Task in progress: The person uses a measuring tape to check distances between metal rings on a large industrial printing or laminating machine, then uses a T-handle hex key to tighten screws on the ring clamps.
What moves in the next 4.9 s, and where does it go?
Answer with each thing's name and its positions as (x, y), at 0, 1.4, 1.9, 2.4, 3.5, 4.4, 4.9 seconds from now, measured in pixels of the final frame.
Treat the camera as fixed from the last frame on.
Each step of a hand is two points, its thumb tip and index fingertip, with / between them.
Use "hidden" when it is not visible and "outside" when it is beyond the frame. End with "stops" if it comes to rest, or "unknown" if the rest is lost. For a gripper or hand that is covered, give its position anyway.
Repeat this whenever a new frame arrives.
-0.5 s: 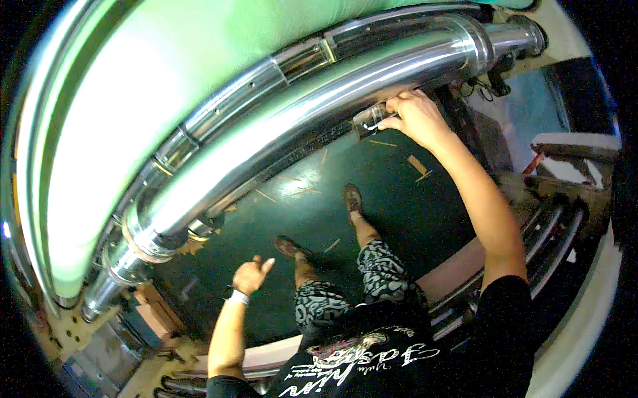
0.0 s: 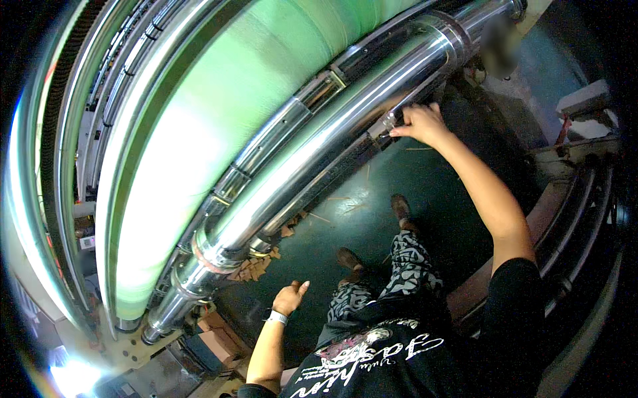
metal hex key: (385, 135) (397, 153) (457, 79) hidden hidden hidden (452, 86)
green tape measure: hidden (360, 263) (441, 108) (454, 100) (447, 100) (452, 101) (445, 155)
left hand: (308, 283)/(299, 289) (358, 217)/(368, 222) (419, 84)/(427, 81) (419, 82)/(432, 80) (414, 82)/(427, 82) (420, 80)/(433, 78) (414, 121)/(430, 118)
right hand: (393, 136)/(411, 128) (410, 158)/(410, 160) (464, 83)/(463, 86) (446, 78)/(452, 80) (444, 73)/(437, 67) (447, 71)/(441, 66) (454, 86)/(462, 92)

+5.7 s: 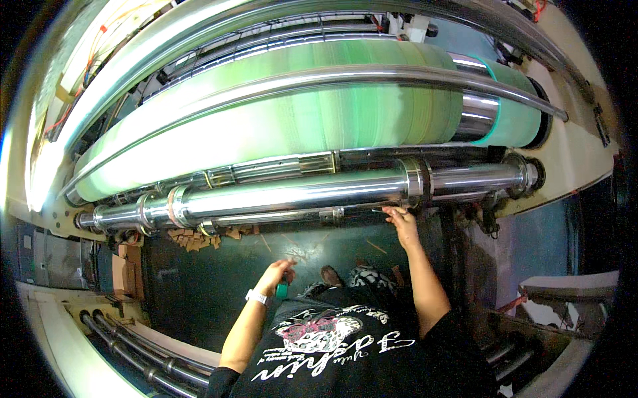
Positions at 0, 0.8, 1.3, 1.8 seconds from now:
left hand: (290, 259)/(297, 265) (338, 290)/(333, 285) (333, 297)/(325, 294) (312, 289)/(307, 286)
right hand: (394, 208)/(386, 209) (385, 207)/(387, 219) (377, 204)/(380, 216) (384, 217)/(388, 229)

